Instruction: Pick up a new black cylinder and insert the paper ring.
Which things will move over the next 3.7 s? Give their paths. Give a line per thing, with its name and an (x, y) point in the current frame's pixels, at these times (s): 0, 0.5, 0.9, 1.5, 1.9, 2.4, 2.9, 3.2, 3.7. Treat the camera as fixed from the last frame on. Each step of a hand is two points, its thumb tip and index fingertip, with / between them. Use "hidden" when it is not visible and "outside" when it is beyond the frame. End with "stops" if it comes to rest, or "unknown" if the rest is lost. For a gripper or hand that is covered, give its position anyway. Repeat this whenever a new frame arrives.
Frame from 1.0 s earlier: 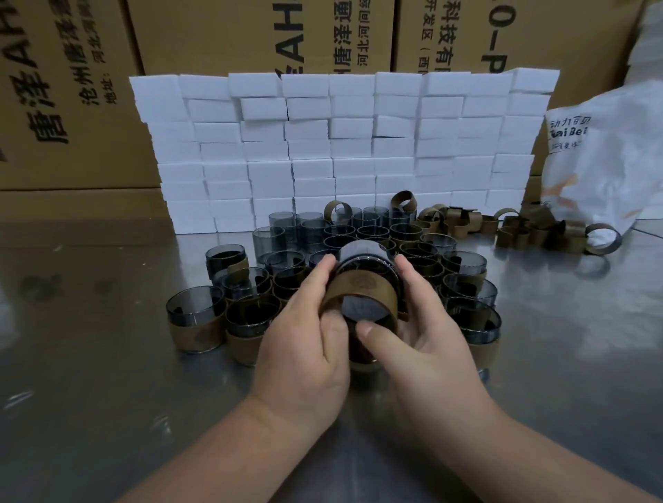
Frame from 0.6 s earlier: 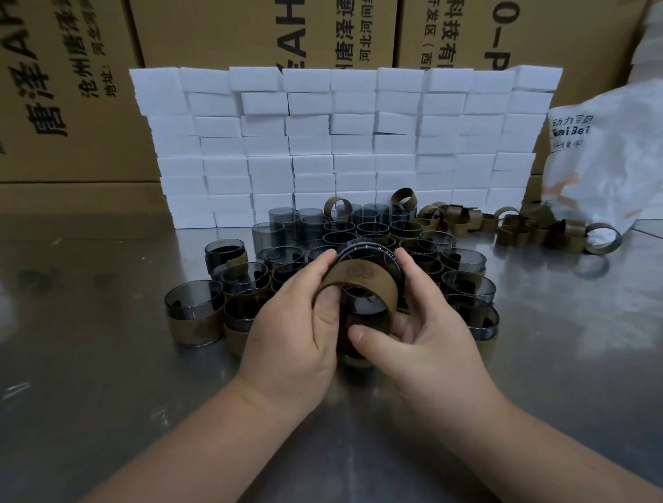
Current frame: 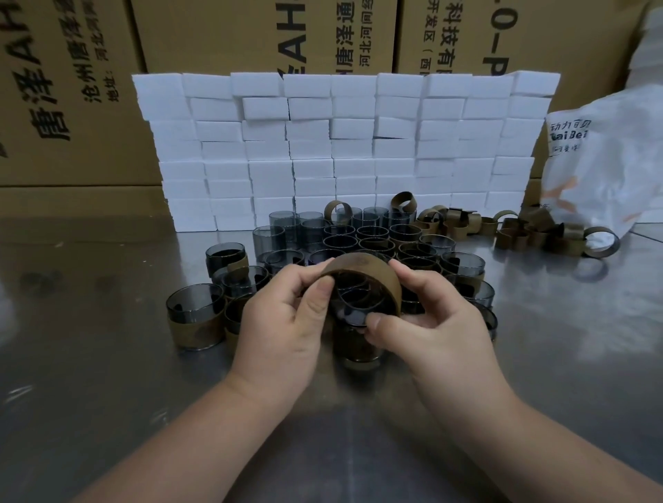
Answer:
dark glass cylinder: (362, 292) (362, 294) (358, 292) (362, 292) (363, 293) (363, 299) (320, 284) (305, 287) (307, 310)
brown paper ring: (360, 284) (362, 289) (358, 290) (362, 284) (364, 284) (364, 284) (322, 298) (313, 298) hidden
left hand: (339, 271)/(342, 274) (335, 272)/(341, 265) (319, 278)/(342, 254) (328, 275)/(356, 254) (336, 277)/(364, 257) (347, 285)/(369, 262) (337, 291)/(313, 286) (325, 295)/(302, 308) (330, 303)/(327, 306)
right hand: (358, 318)/(379, 262) (357, 327)/(390, 261) (377, 311)/(381, 252) (392, 294)/(369, 263) (395, 295)/(376, 264) (396, 298)/(377, 265) (370, 311)/(366, 291) (349, 336)/(346, 345) (359, 328)/(357, 317)

